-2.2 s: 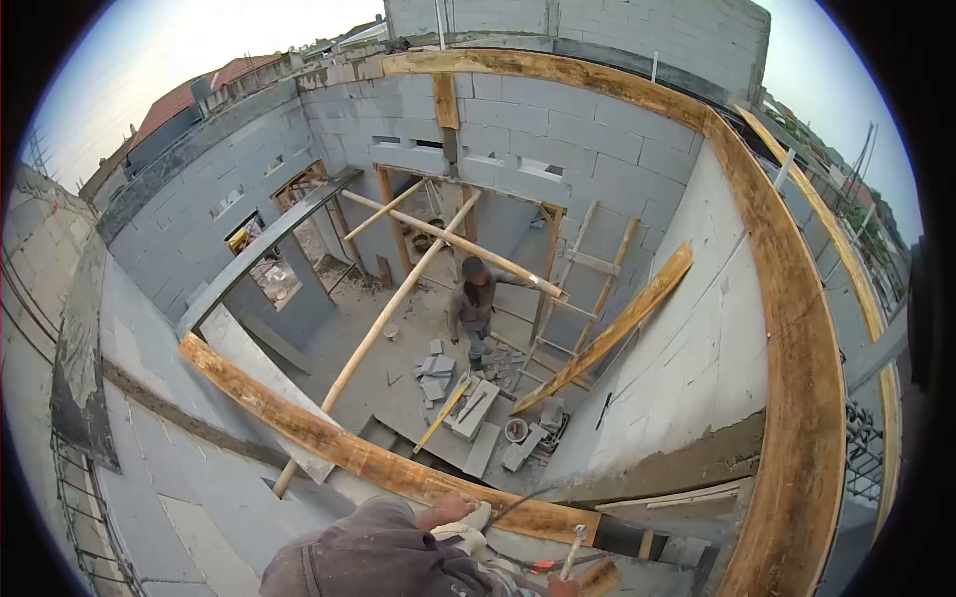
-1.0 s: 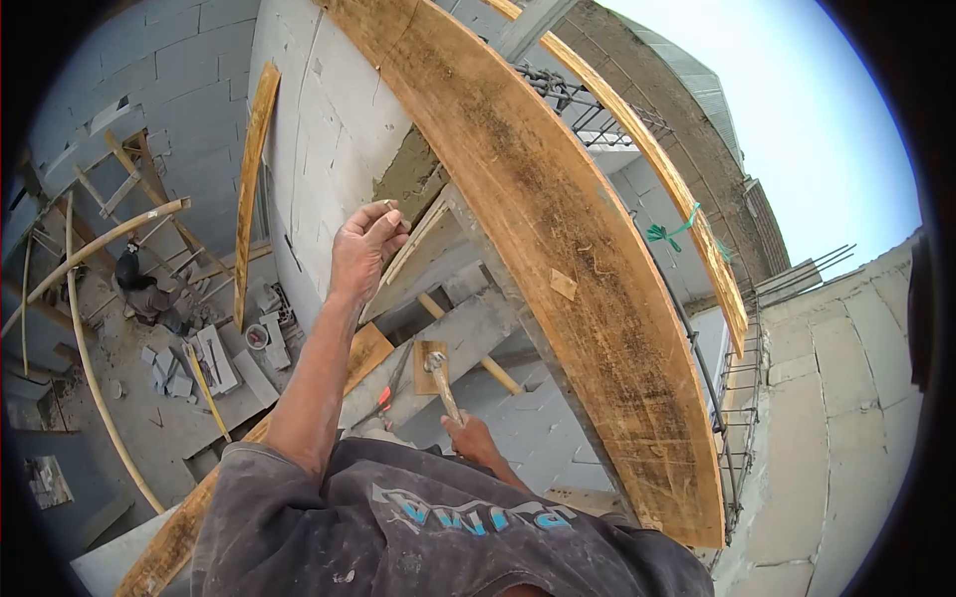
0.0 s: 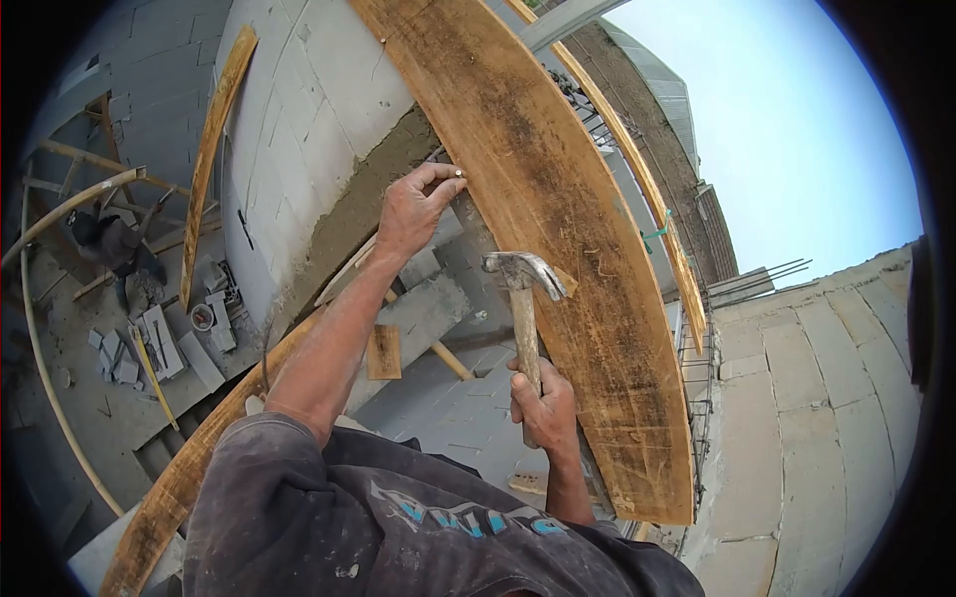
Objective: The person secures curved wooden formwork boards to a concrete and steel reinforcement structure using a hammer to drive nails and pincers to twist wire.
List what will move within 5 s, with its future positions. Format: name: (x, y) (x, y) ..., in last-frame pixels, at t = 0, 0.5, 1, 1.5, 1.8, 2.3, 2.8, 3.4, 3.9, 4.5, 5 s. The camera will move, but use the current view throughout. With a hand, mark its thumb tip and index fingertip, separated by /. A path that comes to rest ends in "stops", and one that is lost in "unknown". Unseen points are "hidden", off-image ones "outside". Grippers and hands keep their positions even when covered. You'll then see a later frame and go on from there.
claw hammer with wooden handle: (524, 321) (537, 267) (515, 233) (503, 213) (501, 212) (535, 240) (528, 250) (496, 229) (499, 222) (487, 221) (542, 193)
small steel nail: (457, 173) (459, 182) (465, 187) stops
left hand: (460, 183)/(458, 178) (460, 191)/(459, 182) (465, 197)/(464, 186) (464, 197)/(460, 188) (463, 197)/(461, 187) (431, 201)/(442, 211) (444, 159)/(490, 169) (446, 163)/(494, 175) stops
right hand: (513, 375)/(512, 367) (524, 334)/(526, 325) (507, 301)/(524, 282) (500, 296)/(522, 270) (503, 297)/(525, 270) (525, 308)/(543, 286) (523, 321)/(543, 297) (501, 304)/(523, 279) (489, 304)/(512, 283) (493, 297)/(515, 288) (488, 287)/(513, 283)

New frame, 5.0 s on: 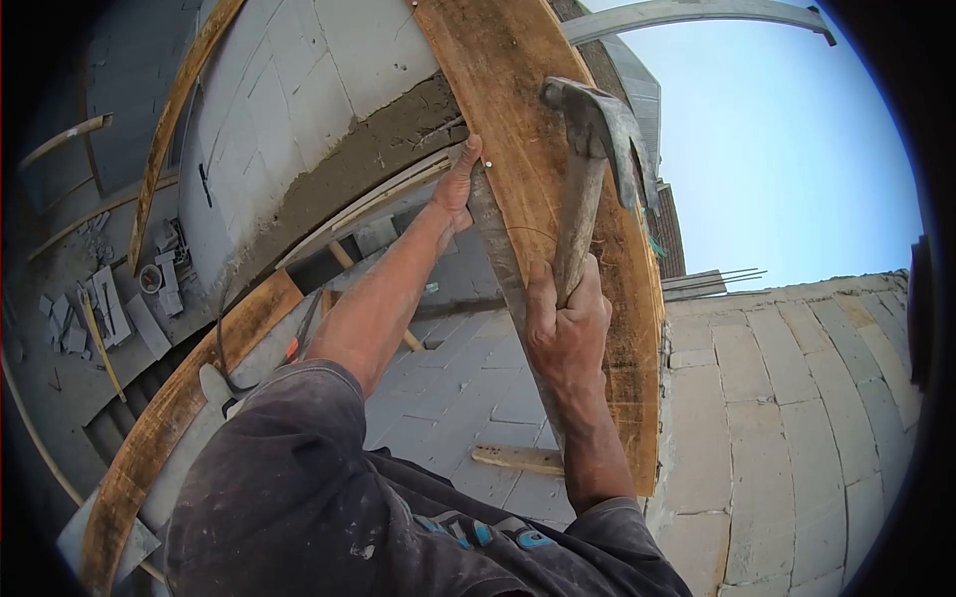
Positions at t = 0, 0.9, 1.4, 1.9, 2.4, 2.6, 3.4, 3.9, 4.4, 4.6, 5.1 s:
claw hammer with wooden handle: (583, 187) (525, 197) (560, 208) (518, 200) (525, 216) (531, 193) (501, 217) (508, 310) (478, 318) (468, 317) (462, 328)
left hand: (471, 140)/(500, 155) (476, 140)/(507, 156) (475, 142)/(505, 157) (476, 142)/(507, 159) (474, 140)/(505, 160) (472, 132)/(505, 154) (474, 143)/(504, 162) (481, 142)/(498, 152) (487, 149)/(497, 154) (494, 158)/(503, 156) (498, 179)/(511, 175)
right hand: (524, 264)/(540, 263) (519, 262)/(535, 267) (511, 266)/(526, 268) (514, 265)/(529, 267) (509, 263)/(524, 265) (511, 262)/(525, 265) (505, 270)/(521, 272) (491, 353)/(499, 350) (477, 361)/(481, 362) (475, 357)/(477, 355) (474, 364)/(474, 358)

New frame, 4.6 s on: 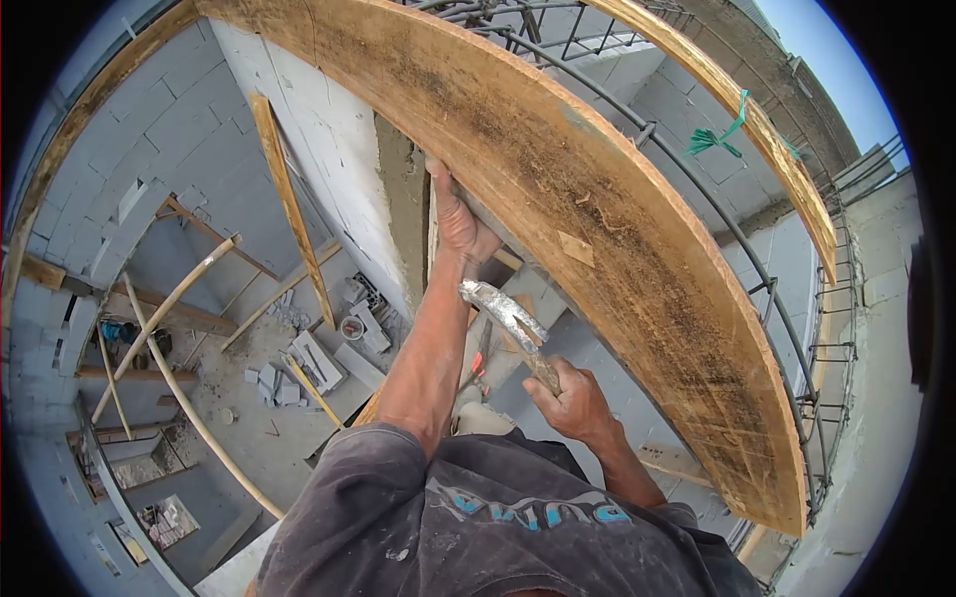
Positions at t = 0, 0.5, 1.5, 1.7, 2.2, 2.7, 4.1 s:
claw hammer with wooden handle: (518, 336) (536, 342) (535, 276) (485, 225) (457, 221) (457, 197) (540, 358)
left hand: (427, 164)/(481, 137) (453, 179)/(490, 156) (481, 211)/(523, 193) (491, 202)/(525, 193) (504, 200)/(520, 189) (499, 200)/(516, 188) (449, 248)/(458, 236)
right hand: (528, 384)/(543, 376) (553, 383)/(563, 372) (524, 356)/(549, 336) (485, 310)/(521, 293) (462, 296)/(500, 289) (425, 300)/(473, 293) (496, 404)/(521, 397)

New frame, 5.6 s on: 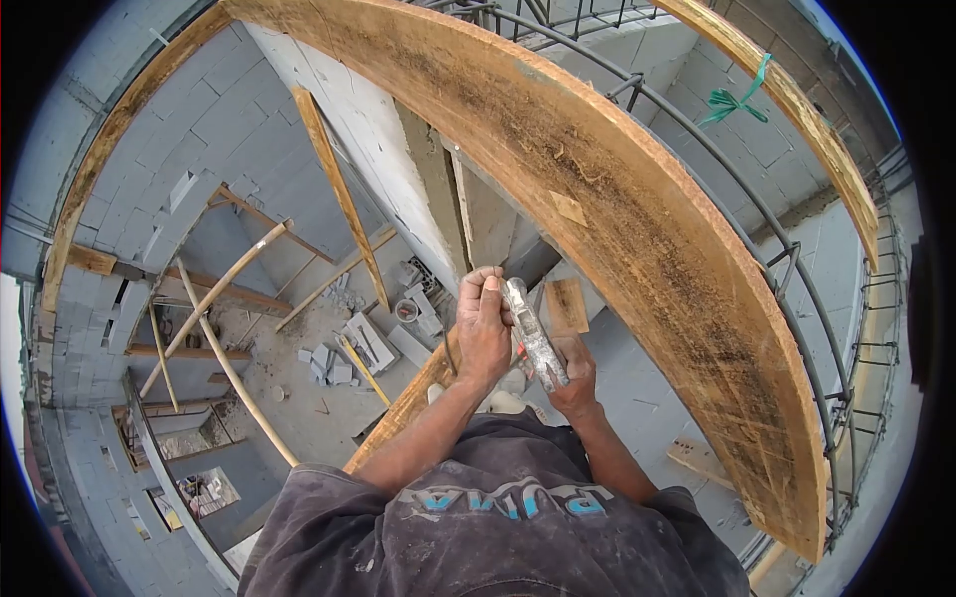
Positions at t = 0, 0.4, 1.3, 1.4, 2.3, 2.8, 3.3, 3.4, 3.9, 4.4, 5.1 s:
claw hammer with wooden handle: (535, 339) (543, 297) (545, 260) (542, 258) (512, 234) (506, 226) (519, 209) (520, 202) (533, 198) (497, 221) (496, 228)
thin tie wire: hidden hidden (431, 161) (432, 162) (418, 130) (413, 126) (436, 145) (437, 149) (442, 160) (458, 161) (465, 160)
left hand: (491, 279)/(501, 274) (495, 262)/(504, 258) (444, 150)/(442, 137) (442, 150)/(443, 137) (432, 146)/(430, 128) (428, 145)/(426, 134) (431, 147)/(431, 157) (431, 150)/(429, 159) (427, 170)/(433, 157) (451, 172)/(462, 167) (461, 159)/(460, 166)
right hand: (532, 357)/(546, 344) (514, 320)/(531, 306) (544, 309)/(555, 300) (545, 310)/(556, 299) (545, 282)/(544, 270) (540, 278)/(546, 265) (511, 261)/(527, 250) (502, 254)/(517, 243) (489, 246)/(497, 233) (470, 261)/(479, 250) (456, 269)/(460, 258)

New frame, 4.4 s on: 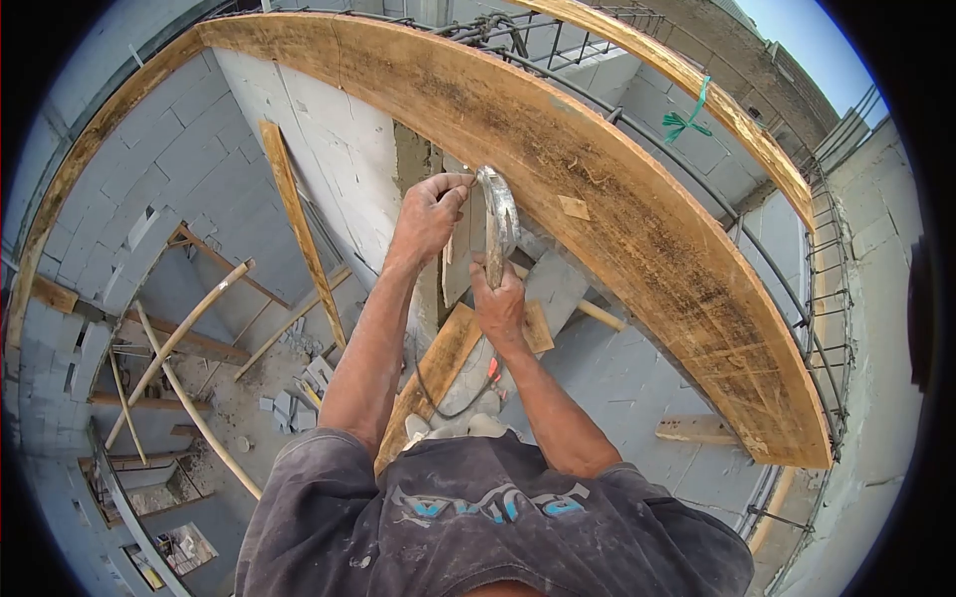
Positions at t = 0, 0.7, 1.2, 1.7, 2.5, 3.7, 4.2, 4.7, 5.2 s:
claw hammer with wooden handle: (496, 231) (498, 236) (491, 241) (490, 244) (470, 258) (512, 276) (510, 278) (479, 280) (494, 303)
left hand: (465, 187)/(471, 184) (470, 176)/(468, 183) (469, 181)/(457, 179) (457, 184)/(464, 189) (464, 178)/(464, 180) (462, 180)/(471, 193) (461, 191)/(471, 195) (457, 175)/(460, 182) (436, 171)/(455, 177)
right hand: (475, 267)/(480, 258) (467, 273)/(467, 265) (461, 284)/(460, 274) (463, 284)/(458, 276) (490, 282)/(498, 262) (492, 307)/(486, 293) (493, 308)/(486, 293) (490, 308)/(493, 291) (482, 333)/(473, 309)

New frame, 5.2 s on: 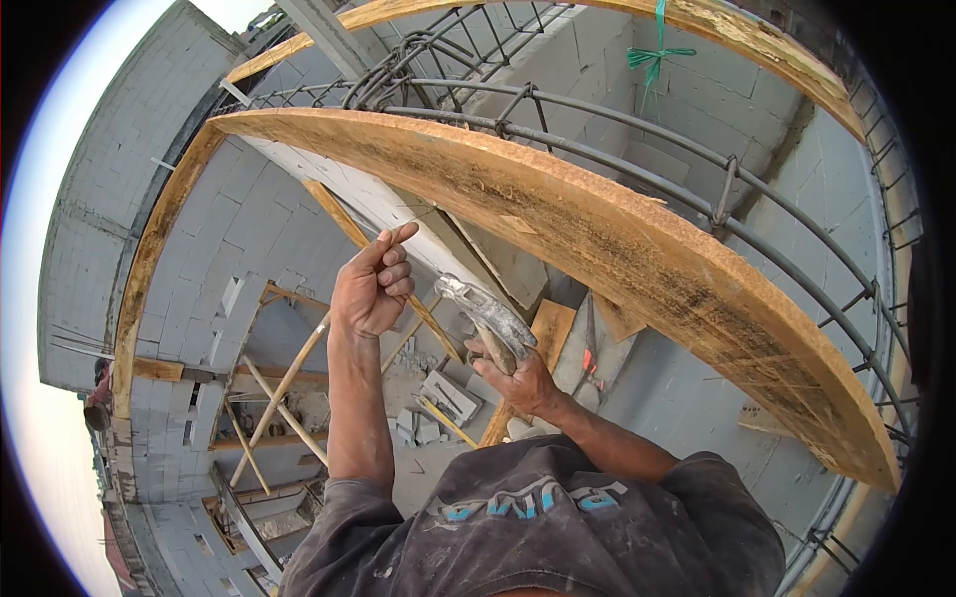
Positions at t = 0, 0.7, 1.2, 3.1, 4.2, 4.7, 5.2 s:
claw hammer with wooden handle: (491, 331) (561, 323) (558, 333) hidden hidden hidden (634, 374)
thin tie wire: (415, 224) (389, 194) (290, 107) (489, 101) (478, 103) (478, 86) (476, 5)
left hand: (384, 231)/(411, 226) (395, 208)/(385, 212) (272, 85)/(284, 100) (481, 94)/(456, 94) (466, 101)/(450, 103) (480, 92)/(463, 96) (467, 5)/(454, 18)
right hand: (481, 364)/(472, 341) (475, 398)/(446, 364) (527, 371)/(518, 351) unknown

